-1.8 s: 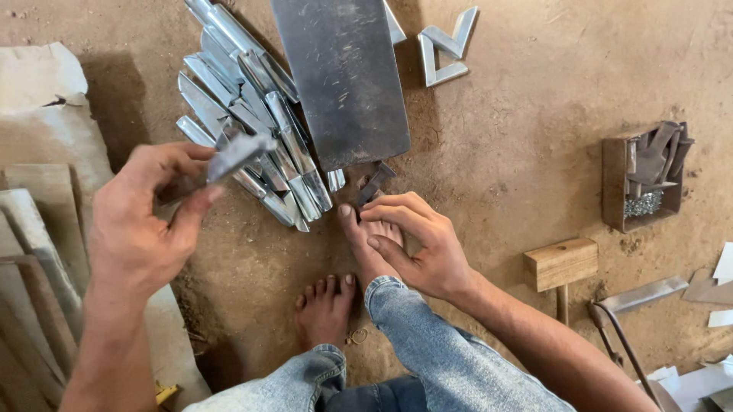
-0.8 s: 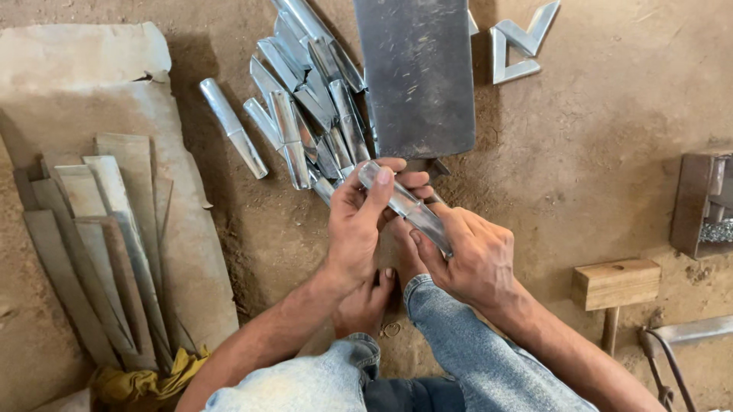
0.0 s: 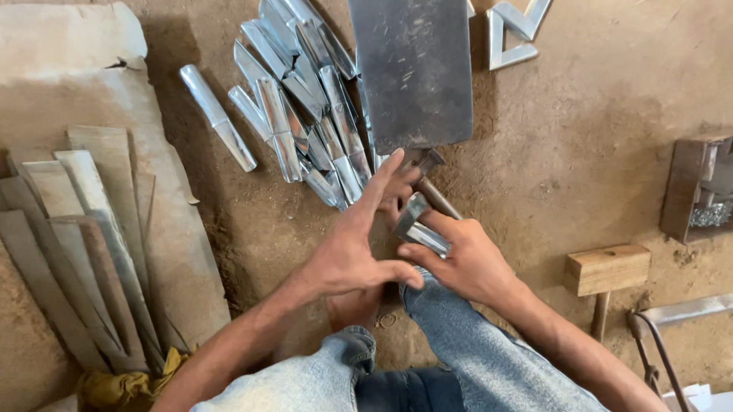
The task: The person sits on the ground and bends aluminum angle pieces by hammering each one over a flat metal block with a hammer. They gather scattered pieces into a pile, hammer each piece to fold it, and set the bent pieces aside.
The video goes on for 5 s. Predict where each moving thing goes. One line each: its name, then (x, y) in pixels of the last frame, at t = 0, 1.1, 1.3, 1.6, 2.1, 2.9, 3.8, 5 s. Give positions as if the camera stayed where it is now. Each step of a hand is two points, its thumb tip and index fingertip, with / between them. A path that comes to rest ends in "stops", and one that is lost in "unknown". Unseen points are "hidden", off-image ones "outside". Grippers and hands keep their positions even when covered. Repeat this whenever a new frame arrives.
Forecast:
wooden-handled metal hammer: (438, 199) (500, 244) (443, 189) (433, 189) (428, 191) (549, 196) (541, 148) (475, 95)
notched aluminum angle piece: (417, 227) (386, 149) (383, 133) (380, 122) (382, 122) (393, 101) (400, 127) (408, 81)
left hand: (423, 272)/(412, 169) (392, 170)/(355, 66) (396, 167)/(358, 74) (400, 162)/(364, 73) (398, 163)/(375, 78) (412, 126)/(392, 45) (414, 183)/(401, 98) (404, 162)/(395, 10)
right hand: (416, 251)/(408, 221) (517, 280)/(537, 251) (486, 245)/(499, 213) (478, 236)/(488, 207) (480, 234)/(488, 211) (527, 249)/(576, 212) (585, 231)/(608, 181) (508, 174)/(528, 135)

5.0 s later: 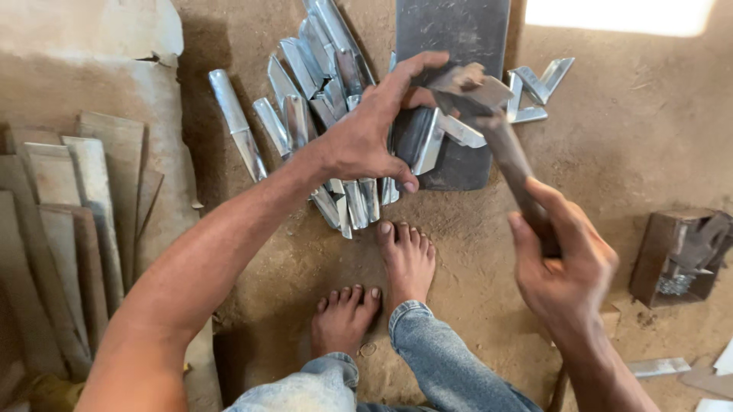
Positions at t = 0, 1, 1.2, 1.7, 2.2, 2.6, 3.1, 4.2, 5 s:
wooden-handled metal hammer: (507, 154) (546, 239) (521, 180) (480, 159) (492, 159) (505, 207) (455, 219) (492, 237) (489, 240)
notched aluminum angle piece: (438, 126) (432, 131) (431, 134) (427, 144) (430, 139) (391, 190) (389, 174) (387, 190) (367, 171)
left hand: (421, 199)/(436, 60) (458, 189)/(430, 50) (424, 210)/(417, 73) (417, 209)/(428, 76) (421, 202)/(422, 74) (425, 227)/(403, 177) (413, 200)/(393, 132) (408, 203)/(386, 143) (383, 185)/(357, 125)
right hand: (515, 225)/(539, 193) (537, 253)/(555, 256) (527, 219)/(539, 218) (518, 242)/(533, 203) (516, 236)/(529, 192) (517, 268)/(541, 237) (484, 258)/(486, 234) (509, 289)/(529, 263) (503, 283)/(519, 263)

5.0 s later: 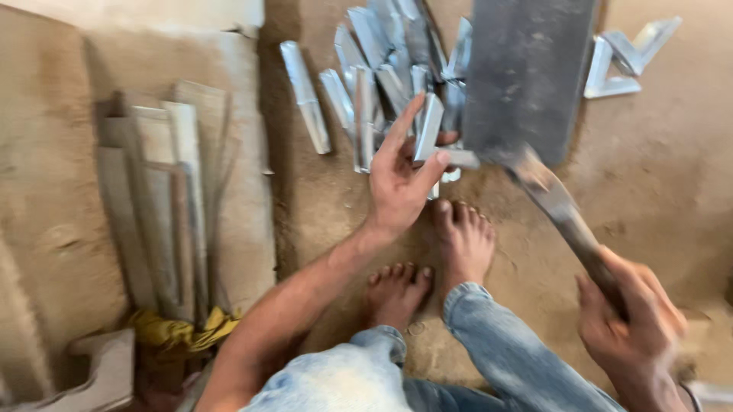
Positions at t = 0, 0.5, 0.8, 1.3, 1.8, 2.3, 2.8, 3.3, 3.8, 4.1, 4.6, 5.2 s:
wooden-handled metal hammer: (567, 220) (510, 233) (527, 221) (527, 221) (524, 226) (522, 230) (520, 233) (575, 265) (551, 220) (537, 209) (516, 208) (661, 203)
notched aluminum angle piece: (429, 147) (574, 159) stops
notched aluminum angle piece: (363, 118) (365, 118) (375, 156) (485, 196) (470, 179) (466, 183) (460, 188) (458, 180) (469, 137) (470, 150) (470, 128) (531, 77)
left hand: (449, 158)/(425, 95) (375, 158)/(322, 111) (389, 169)/(368, 124) (469, 173)/(465, 127) (468, 144)/(478, 144) (501, 188)/(499, 155) (468, 211)/(440, 135) (462, 197)/(439, 121) (471, 178)/(462, 85) (470, 178)/(470, 88) (473, 175)/(470, 82) (521, 164)/(540, 25)
right hand: (575, 271)/(597, 250) (525, 279)/(529, 260) (470, 236)/(500, 181) (476, 203)/(471, 176) (439, 181)/(439, 156) (419, 175)/(422, 152) (442, 223)/(451, 203) (555, 309)/(574, 297) (547, 274)/(575, 245) (538, 254)/(564, 227) (538, 258)/(558, 234) (612, 267)/(666, 231)

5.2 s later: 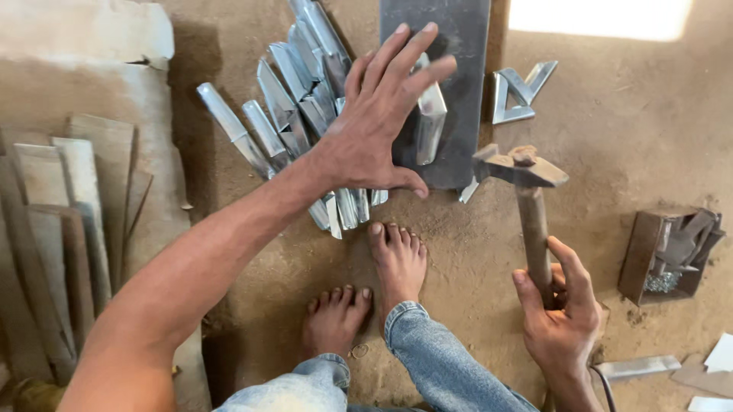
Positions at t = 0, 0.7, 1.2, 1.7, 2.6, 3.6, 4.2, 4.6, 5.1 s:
wooden-handled metal hammer: (531, 220) (560, 217) (534, 195) (490, 170) (507, 206) (530, 207) (485, 162) (484, 205) (441, 216)
notched aluminum angle piece: (431, 112) (399, 160) (418, 130) (418, 142) (422, 138) (422, 143) (420, 144) (371, 191) (380, 173)
left hand: (434, 186)/(435, 68) (406, 231)/(408, 137) (410, 206)/(413, 77) (408, 206)/(429, 72) (415, 189)/(437, 77) (404, 204)/(412, 102) (410, 211)/(418, 77) (395, 220)/(383, 184) (394, 196)/(382, 139)
right hand: (519, 273)/(556, 239) (564, 285)/(595, 240) (543, 263)/(572, 224) (503, 226)/(520, 189) (516, 240)/(533, 232) (510, 244)/(529, 223) (510, 233)/(527, 195) (500, 271)/(517, 239) (478, 269)/(468, 247)

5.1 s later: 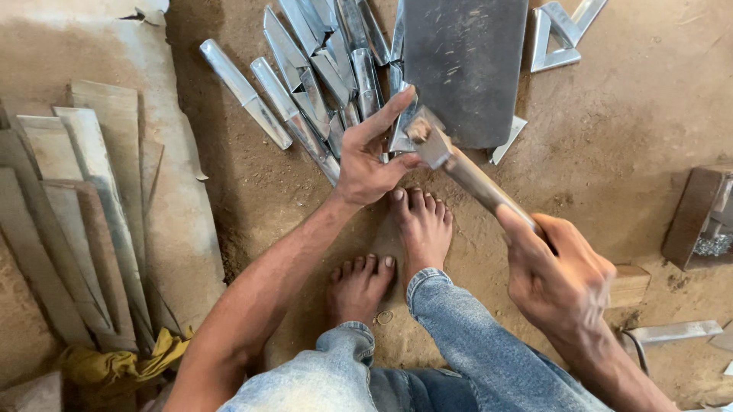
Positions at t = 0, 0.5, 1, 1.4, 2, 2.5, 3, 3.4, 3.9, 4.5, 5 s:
wooden-handled metal hammer: (470, 177) (513, 185) (486, 220) (470, 190) (469, 226) (464, 222) (470, 228) (470, 228) (470, 228) (458, 231) (492, 244)
notched aluminum angle piece: (402, 132) (390, 155) (406, 130) (402, 126) (495, 61) (495, 61) (495, 61) hidden hidden hidden hidden
notched aluminum angle piece: (246, 95) (246, 95) (246, 95) (246, 95) (246, 95) (213, 74) (419, 174) (421, 183) (444, 217) (420, 209) (413, 141)
left hand: (417, 158)/(403, 93) (412, 191)/(402, 137) (413, 163)/(401, 101) (416, 159)/(399, 87) (343, 78)/(295, 32) (229, 91)/(169, 38) (398, 178)/(414, 137) (422, 148)/(434, 146) (465, 209)/(458, 170) (431, 238)/(414, 163) (414, 168)/(404, 71)
right hand: (510, 234)/(501, 210) (534, 244)/(549, 217) (520, 258)/(526, 247) (503, 230)/(497, 207) (485, 274)/(496, 257) (453, 238)/(461, 201) (433, 216)/(460, 162) (434, 215)/(452, 186) (430, 226)/(437, 215) (456, 258)/(468, 219) (509, 285)/(529, 260)

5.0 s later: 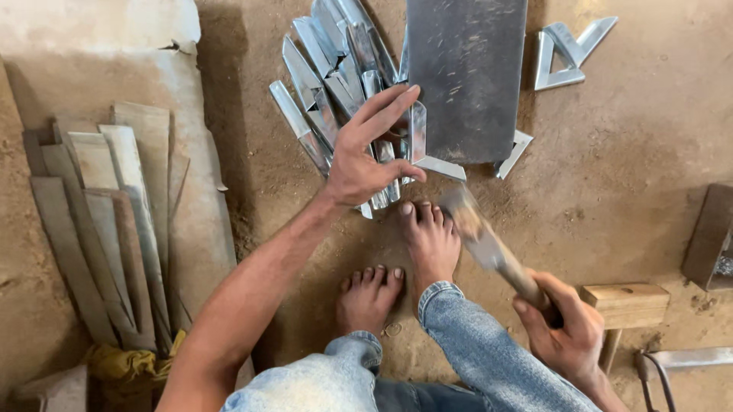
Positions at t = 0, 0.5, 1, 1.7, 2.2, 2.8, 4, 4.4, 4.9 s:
wooden-handled metal hammer: (500, 257) (474, 196) (461, 201) (483, 201) (570, 190) (575, 193) (545, 142) (531, 160) (569, 197)
notched aluminum angle piece: (421, 157) (422, 143) (421, 137) (420, 140) (452, 72) (456, 167) (445, 96) (448, 95) (453, 96)
left hand: (423, 182)/(412, 92) (426, 182)/(414, 95) (414, 173)/(413, 93) (425, 178)/(413, 92) (475, 115)/(463, 14) (462, 220)/(461, 137) (440, 182)/(438, 19) (431, 167)/(447, 22) (467, 184)/(456, 6)
right hand: (519, 299)/(538, 274) (502, 255)/(515, 219) (497, 257)/(506, 220) (510, 254)/(523, 215) (551, 259)/(584, 232) (616, 285)/(649, 233) (552, 218)/(587, 175) (558, 219)/(576, 203) (573, 230)/(593, 226)

